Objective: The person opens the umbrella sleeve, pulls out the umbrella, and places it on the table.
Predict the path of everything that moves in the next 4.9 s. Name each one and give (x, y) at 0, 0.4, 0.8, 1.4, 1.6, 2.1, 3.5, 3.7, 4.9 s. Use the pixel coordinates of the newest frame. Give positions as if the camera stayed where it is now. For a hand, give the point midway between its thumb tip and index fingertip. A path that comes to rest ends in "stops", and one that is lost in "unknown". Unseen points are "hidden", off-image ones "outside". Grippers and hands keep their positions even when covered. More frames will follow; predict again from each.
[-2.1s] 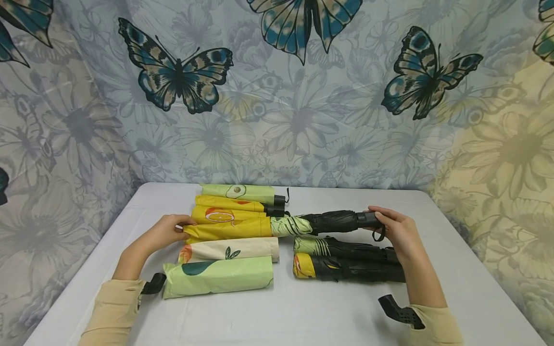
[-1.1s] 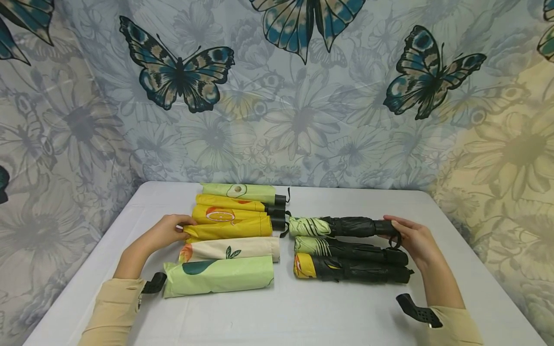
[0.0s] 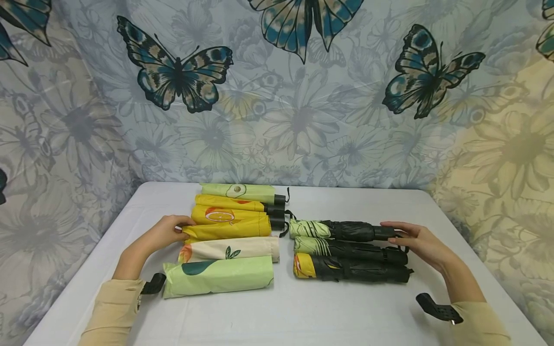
left hand: (199, 234) (199, 234) (200, 234) (202, 228) (204, 225) (200, 214) (203, 216) stops
right hand: (394, 232) (394, 236) (391, 237) (396, 225) (393, 216) (375, 202) (310, 201) (304, 204) (285, 215)

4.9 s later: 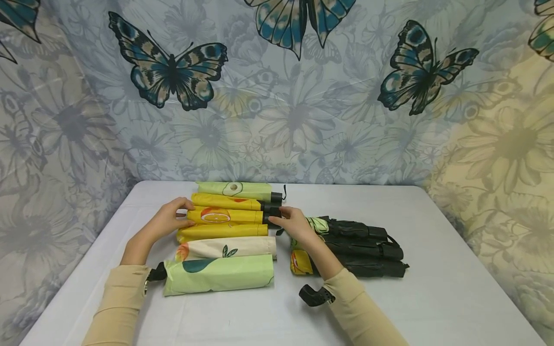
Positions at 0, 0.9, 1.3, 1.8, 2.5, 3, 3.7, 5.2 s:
black folded umbrella with green striped tip: (268, 218) (270, 218) (270, 219) (270, 220) (270, 222) (269, 220) (268, 214) (281, 208)
right hand: (281, 212) (281, 218) (281, 220) (281, 222) (280, 226) (279, 222) (290, 210) (330, 193)

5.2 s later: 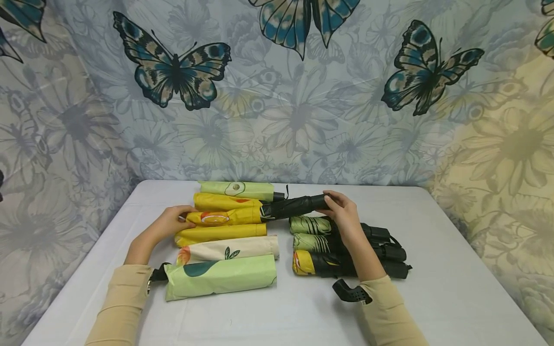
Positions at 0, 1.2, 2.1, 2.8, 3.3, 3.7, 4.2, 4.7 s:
black folded umbrella with green striped tip: (284, 208) (326, 201) (335, 208) stops
left hand: (204, 221) (204, 221) (203, 220) (203, 220) (204, 221) (203, 221) (205, 217) (201, 199)
right hand: (333, 194) (382, 192) (390, 199) (386, 202) (385, 209) (382, 215) (383, 214) (386, 203)

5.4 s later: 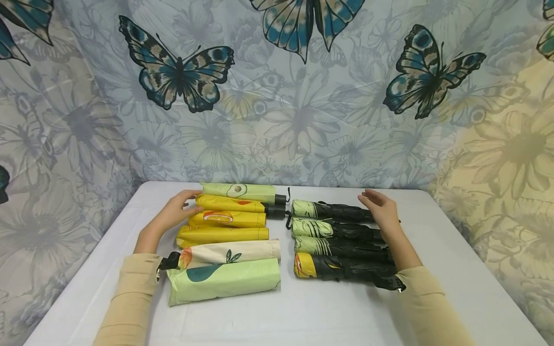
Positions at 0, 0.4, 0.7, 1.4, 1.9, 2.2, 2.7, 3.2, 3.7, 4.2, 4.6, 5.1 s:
right hand: (372, 192) (349, 188) (329, 188) (295, 196) (285, 201) (285, 207) (285, 210) (286, 206) (289, 200) (285, 199) (291, 200) (297, 198)

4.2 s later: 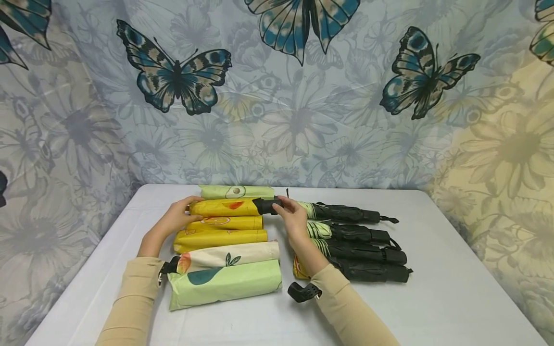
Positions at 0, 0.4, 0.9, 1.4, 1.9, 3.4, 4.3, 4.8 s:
black folded umbrella with yellow tip: (266, 206) (270, 207) (275, 207) (279, 205) (287, 202) (329, 194) (332, 200) (332, 201)
right hand: (283, 200) (290, 201) (296, 199) (312, 195) (332, 190) (386, 189) stops

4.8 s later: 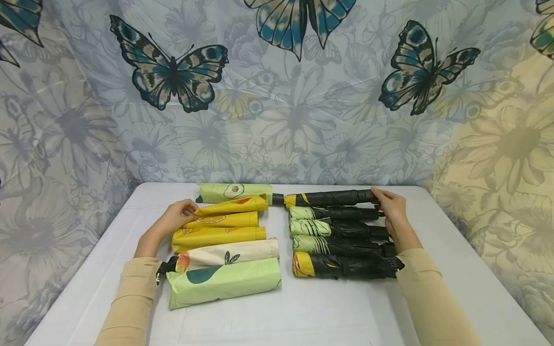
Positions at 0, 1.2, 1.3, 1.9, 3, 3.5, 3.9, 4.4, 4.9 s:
right hand: (383, 188) (376, 198) (377, 198) (378, 198) (371, 182) (345, 181) (326, 181) (299, 184) (285, 191)

